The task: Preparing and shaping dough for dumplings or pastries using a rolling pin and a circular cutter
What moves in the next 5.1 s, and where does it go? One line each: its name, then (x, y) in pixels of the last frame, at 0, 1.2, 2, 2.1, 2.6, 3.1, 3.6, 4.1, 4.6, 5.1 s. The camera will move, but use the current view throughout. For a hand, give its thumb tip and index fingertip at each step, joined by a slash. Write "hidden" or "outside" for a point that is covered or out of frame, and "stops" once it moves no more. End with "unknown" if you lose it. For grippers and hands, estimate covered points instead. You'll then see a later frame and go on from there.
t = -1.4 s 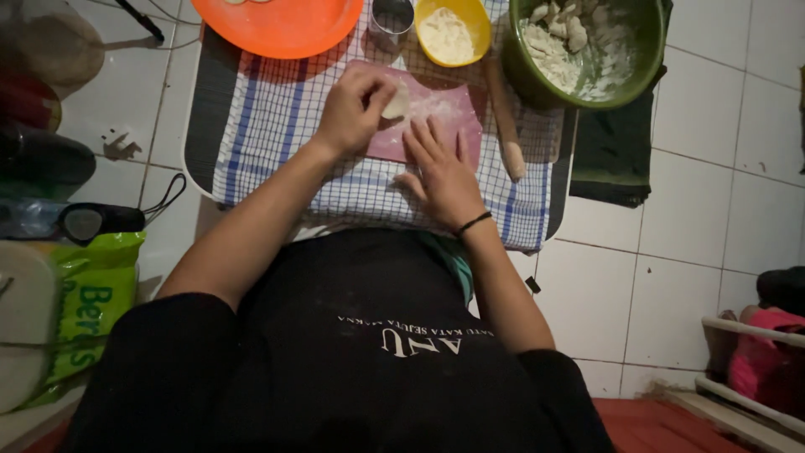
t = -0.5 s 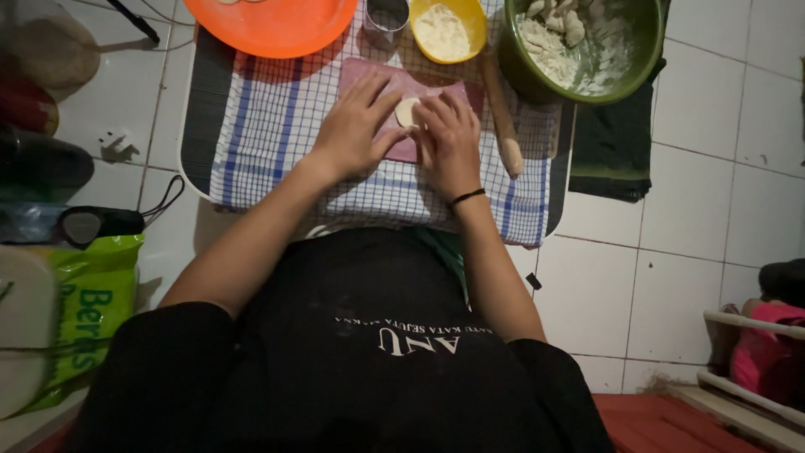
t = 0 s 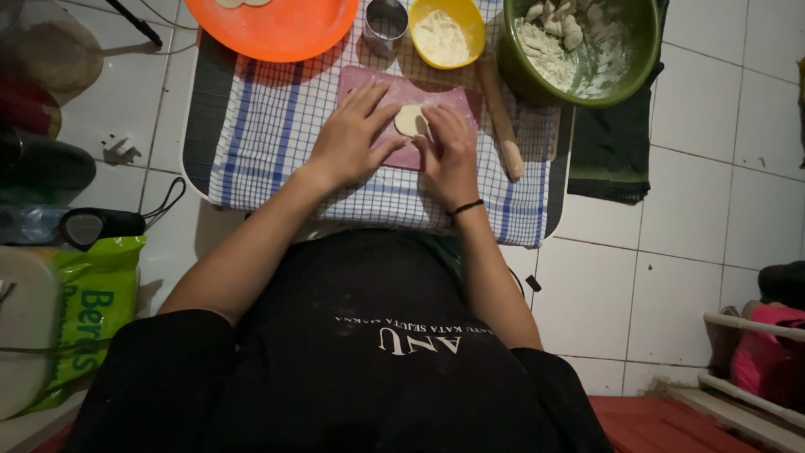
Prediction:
left hand: (406, 140)/(398, 108) (400, 144)/(402, 126) (404, 135)/(394, 113) (408, 136)/(396, 121) (410, 114)/(406, 103) (405, 120)/(403, 114) (402, 125)/(399, 122) (405, 119)/(402, 112) (402, 120)/(402, 121) (407, 121)/(404, 110)
right hand: (416, 143)/(422, 112) (409, 142)/(413, 129) (407, 139)/(421, 126) (411, 137)/(420, 120) (412, 129)/(421, 119) (411, 131)/(419, 123) (408, 135)/(413, 125) (418, 132)/(438, 103) (412, 136)/(422, 114) (411, 130)/(418, 115)

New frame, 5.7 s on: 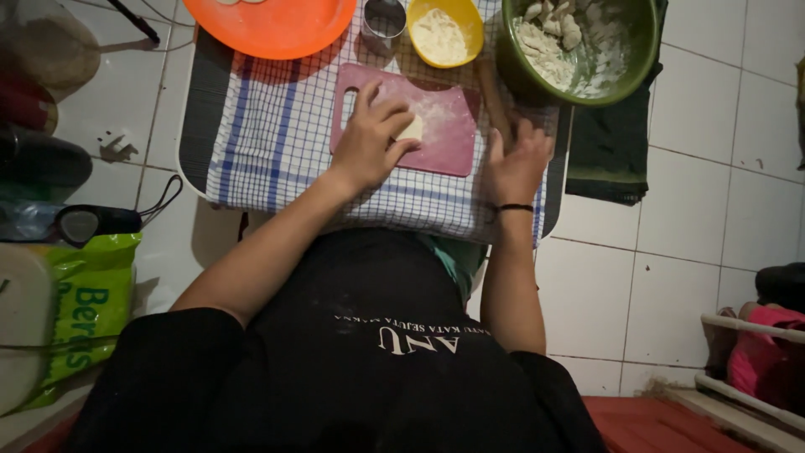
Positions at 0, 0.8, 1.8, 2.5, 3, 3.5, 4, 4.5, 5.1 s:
wooden rolling pin: (497, 113) (421, 130) (418, 130) (419, 137) (417, 135) (416, 118) (420, 121) (422, 144) (424, 111)
left hand: (417, 142)/(412, 121) (386, 104)/(394, 82) (405, 147)/(404, 109) (403, 163)/(394, 115) (405, 169)/(398, 122) (419, 126)/(402, 78) (422, 127)/(406, 82) (411, 178)/(400, 130) (419, 101)/(404, 73)
right hand: (496, 135)/(512, 121) (448, 149)/(449, 137) (429, 142)/(455, 110) (423, 154)/(455, 118) (425, 156)/(454, 118) (432, 121)/(462, 89) (425, 125)/(463, 90) (425, 164)/(462, 125) (442, 93)/(462, 93)

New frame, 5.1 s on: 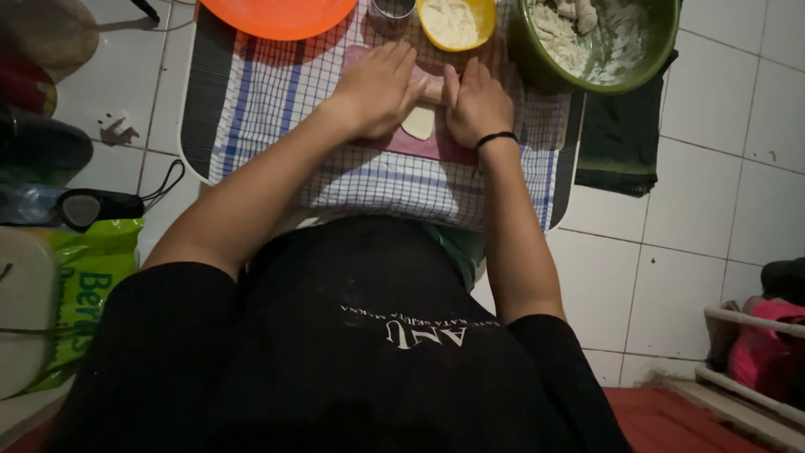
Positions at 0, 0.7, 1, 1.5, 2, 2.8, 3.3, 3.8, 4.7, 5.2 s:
small round piece of dough: (419, 118) (419, 118) (419, 118) (419, 118) (419, 118) (419, 118) (419, 118) (412, 94) (419, 101) (427, 101)
wooden rolling pin: (429, 91) (426, 126) (427, 89) (421, 130) (424, 105) (421, 101) (450, 81) stops
left hand: (424, 80)/(409, 51) (413, 168)/(407, 116) (429, 82)/(415, 35) (407, 176)/(399, 122) (423, 113)/(407, 61) (430, 116)/(412, 53) (431, 129)/(402, 51) (428, 129)/(416, 70) (433, 135)/(424, 72) (409, 116)/(421, 83)
right hand: (447, 73)/(468, 74) (431, 149)/(467, 112) (446, 76)/(470, 62) (427, 161)/(463, 120) (433, 109)/(466, 72) (432, 118)/(437, 96) (457, 106)/(464, 85) (457, 100)/(464, 87) stops

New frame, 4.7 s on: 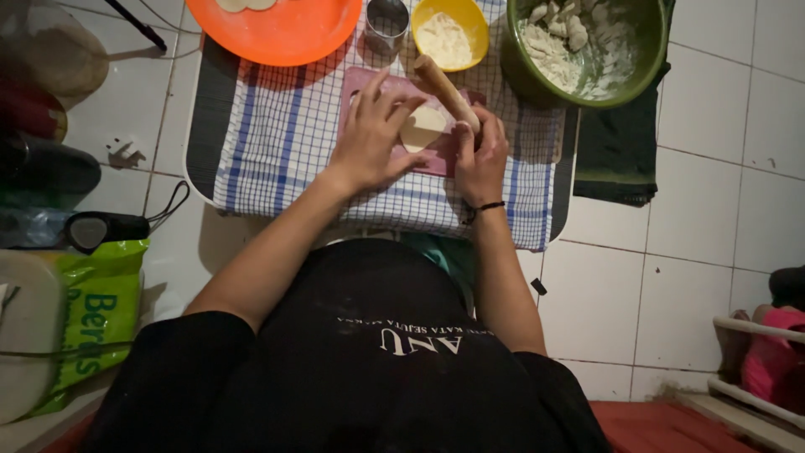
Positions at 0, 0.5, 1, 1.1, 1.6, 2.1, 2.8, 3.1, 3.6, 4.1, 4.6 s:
small round piece of dough: (423, 128) (430, 128) (436, 129) (441, 131) (444, 128) (426, 128) (418, 131) stops
wooden rolling pin: (454, 102) (454, 102) (455, 104) (455, 104) (454, 103) (451, 105) (420, 123) (421, 127) (422, 131) (420, 136) (423, 117)
left hand: (436, 157)/(425, 98) (412, 140)/(423, 108) (434, 152)/(440, 109) (437, 153)/(441, 116) (435, 150)/(443, 138) (427, 151)/(430, 140) (384, 107)/(389, 91) (397, 123)/(399, 113) (402, 142)/(393, 100) (404, 158)/(387, 108) (414, 105)/(399, 60)
right hand: (461, 124)/(469, 113) (462, 124)/(468, 111) (461, 125)/(469, 112) (460, 125)/(469, 113) (460, 125)/(469, 113) (460, 125)/(468, 113) (431, 140)/(442, 121) (428, 144)/(436, 126) (440, 134)/(465, 103) (433, 142)/(470, 106) (440, 101)/(474, 78)

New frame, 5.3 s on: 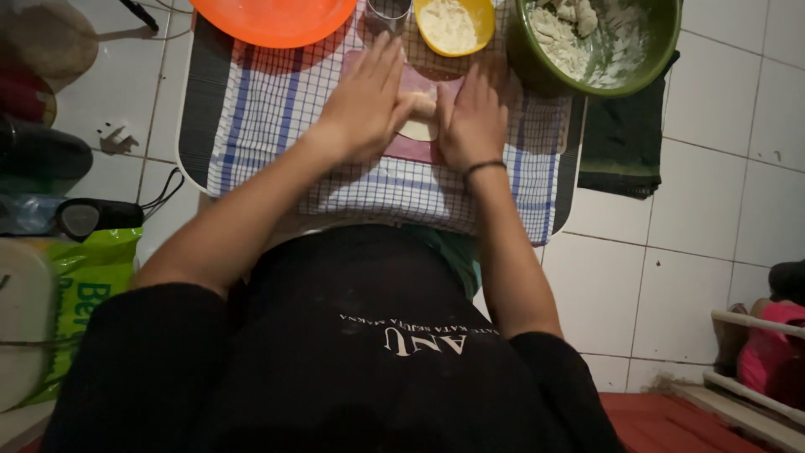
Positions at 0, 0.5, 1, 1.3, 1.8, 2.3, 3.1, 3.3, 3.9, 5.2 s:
wooden rolling pin: (423, 104) (423, 109) (425, 128) (426, 103) (421, 133) (425, 105) (422, 132) (419, 112) stops
left hand: (415, 93)/(403, 49) (417, 103)/(404, 63) (409, 144)/(396, 92) (416, 87)/(405, 45) (408, 141)/(396, 91) (417, 85)/(401, 63) (412, 154)/(399, 98) (416, 116)/(402, 58) (411, 138)/(398, 80) (409, 139)/(402, 86)
right hand: (439, 89)/(478, 67) (440, 92)/(474, 76) (433, 134)/(476, 98) (445, 79)/(474, 71) (433, 132)/(470, 95) (443, 84)/(468, 87) (430, 137)/(467, 100) (437, 104)/(468, 74) (430, 122)/(457, 92) (430, 135)/(454, 99)

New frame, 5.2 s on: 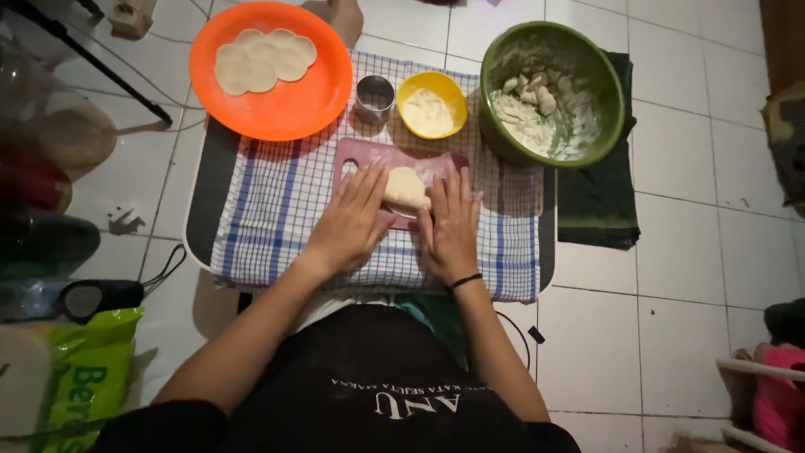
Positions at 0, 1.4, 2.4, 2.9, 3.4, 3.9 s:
left hand: (397, 218)/(388, 172) (392, 204)/(394, 179) (400, 212)/(392, 170) (401, 197)/(391, 160) (395, 221)/(386, 181) (398, 246)/(381, 197)
right hand: (417, 211)/(435, 178) (423, 211)/(424, 192) (417, 211)/(438, 178) (418, 201)/(440, 166) (412, 225)/(438, 185) (403, 246)/(435, 203)

